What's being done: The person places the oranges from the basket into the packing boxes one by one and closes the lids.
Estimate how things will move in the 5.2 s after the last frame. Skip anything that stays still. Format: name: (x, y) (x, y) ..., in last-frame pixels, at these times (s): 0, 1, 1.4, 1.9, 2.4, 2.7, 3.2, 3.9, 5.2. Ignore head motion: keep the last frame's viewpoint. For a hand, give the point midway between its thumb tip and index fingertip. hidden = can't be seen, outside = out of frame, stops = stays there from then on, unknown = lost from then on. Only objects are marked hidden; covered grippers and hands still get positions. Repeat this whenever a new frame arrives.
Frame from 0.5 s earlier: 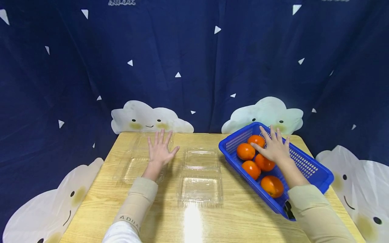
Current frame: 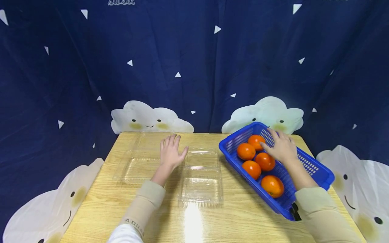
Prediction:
left hand: (185, 141) (221, 158) (232, 166) (244, 175) (248, 176) (250, 177) (250, 177) (249, 176) (244, 171)
right hand: (266, 135) (290, 140) (298, 147) (302, 151) (303, 153) (303, 153) (304, 153) (305, 155) (307, 162)

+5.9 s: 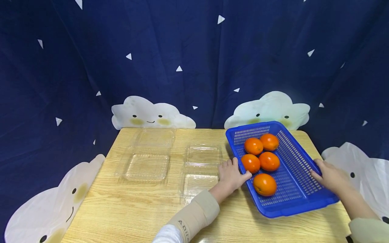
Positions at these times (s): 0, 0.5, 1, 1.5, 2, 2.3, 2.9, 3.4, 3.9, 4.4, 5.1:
left hand: (244, 167) (242, 166) (242, 165) (242, 164) (242, 164) (241, 164) (241, 164) (241, 163) (231, 159) (206, 159) (185, 169)
right hand: (313, 166) (313, 170) (315, 173) (316, 176) (318, 178) (318, 178) (317, 178) (317, 178) (318, 178) (306, 169) (276, 168)

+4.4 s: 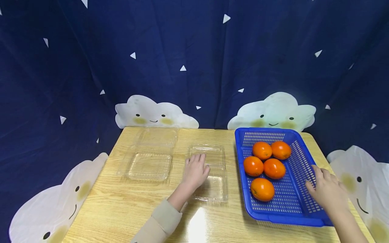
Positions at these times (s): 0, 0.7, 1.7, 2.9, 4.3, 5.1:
orange: (263, 190) (263, 190) (263, 190) (261, 189) (264, 178) (261, 167)
left hand: (209, 161) (187, 170) (185, 181) (185, 185) stops
right hand: (312, 174) (280, 172) (257, 184) (258, 190) (263, 177) (260, 168)

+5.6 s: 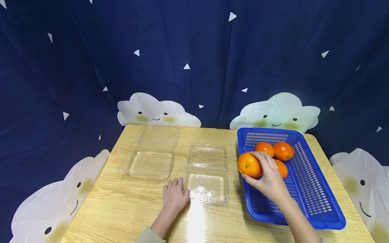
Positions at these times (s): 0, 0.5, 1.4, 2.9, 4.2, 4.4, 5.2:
orange: (250, 165) (231, 166) (207, 176) (196, 179) stops
right hand: (249, 165) (230, 167) (205, 175) (194, 178) (196, 174) (197, 175) (201, 171)

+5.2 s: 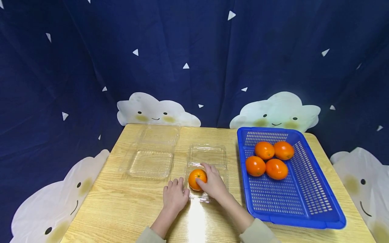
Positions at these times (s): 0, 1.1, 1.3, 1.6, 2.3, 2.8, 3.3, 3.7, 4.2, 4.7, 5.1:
right hand: (200, 171) (237, 157) (244, 157) (253, 158) (253, 163) (251, 166) (252, 167) (253, 166) (254, 168) (257, 173) (260, 168)

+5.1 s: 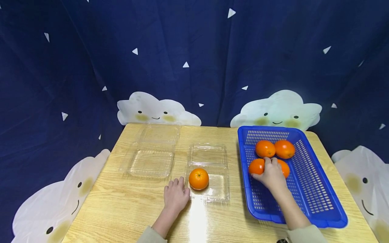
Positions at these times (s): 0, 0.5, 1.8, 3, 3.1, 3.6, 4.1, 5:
orange: (258, 168) (259, 158) (227, 165) (215, 179) (215, 180) (214, 181) stops
right hand: (261, 167) (262, 157) (229, 165) (216, 179) (216, 179) (216, 180) stops

